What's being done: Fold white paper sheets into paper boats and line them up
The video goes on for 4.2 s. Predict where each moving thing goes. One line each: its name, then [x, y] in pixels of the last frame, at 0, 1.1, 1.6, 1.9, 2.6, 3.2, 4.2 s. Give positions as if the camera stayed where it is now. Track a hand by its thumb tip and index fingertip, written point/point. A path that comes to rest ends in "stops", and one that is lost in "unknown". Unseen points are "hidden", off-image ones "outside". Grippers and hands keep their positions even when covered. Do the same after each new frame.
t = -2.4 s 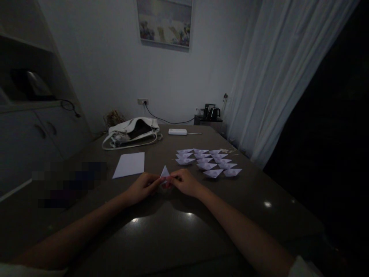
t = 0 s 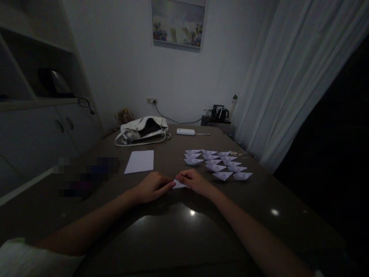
folded white paper: [178, 184] [178, 178] [175, 175] [173, 174] [170, 170] [172, 175] [171, 174]
left hand: [175, 184]/[168, 193] [175, 180]/[169, 189] [174, 177]/[170, 186] [174, 177]/[173, 184] [172, 171]/[170, 178] [174, 179]/[180, 173] [173, 177]/[177, 171]
right hand: [175, 176]/[181, 185] [174, 178]/[178, 181] [175, 179]/[180, 184] [175, 178]/[177, 182] [178, 174]/[180, 179] stops

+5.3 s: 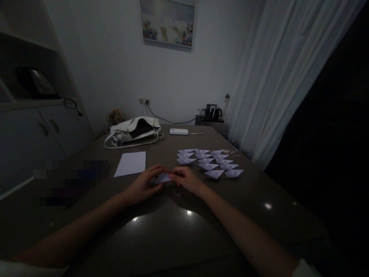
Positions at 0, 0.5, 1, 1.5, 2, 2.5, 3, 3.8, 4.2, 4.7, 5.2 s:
left hand: [164, 183]/[171, 173] [165, 179]/[168, 168] [163, 177]/[167, 172] [163, 179]/[168, 172] [162, 179]/[168, 171] [161, 178]/[169, 171] [161, 178]/[171, 171] [160, 181]/[173, 171] [159, 180]/[173, 170] [168, 191]/[175, 169] [166, 188]/[174, 169]
right hand: [168, 176]/[171, 179] [170, 176]/[172, 181] [168, 180]/[168, 184] [168, 181]/[168, 186] [169, 179]/[168, 184] [169, 180]/[168, 184] [169, 179]/[168, 183] [170, 178]/[168, 183] [170, 177]/[169, 181] stops

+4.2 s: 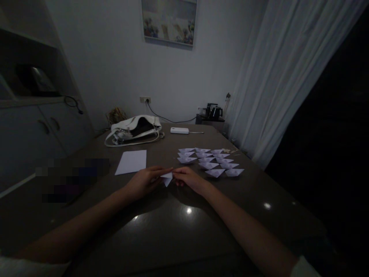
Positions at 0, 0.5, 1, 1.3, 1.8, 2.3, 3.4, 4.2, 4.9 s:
left hand: [160, 179]/[173, 168] [168, 189]/[175, 167] [167, 186]/[175, 167] [167, 185]/[174, 167] [168, 179]/[171, 168] [166, 172]/[167, 179] [165, 171]/[165, 181] [168, 176]/[166, 185] [168, 176]/[166, 185]
right hand: [171, 175]/[169, 179] [172, 174]/[171, 178] [173, 173]/[171, 177] [172, 173]/[171, 177] [169, 178]/[165, 175] [168, 174]/[167, 180] [167, 176]/[170, 184] [168, 177]/[170, 186] [166, 178]/[166, 186]

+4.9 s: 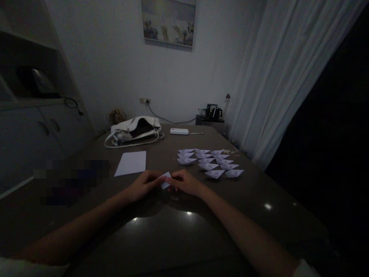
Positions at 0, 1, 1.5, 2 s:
right hand: [165, 180]/[166, 187] [164, 181]/[169, 192] [167, 175]/[168, 186] [168, 172]/[169, 183]

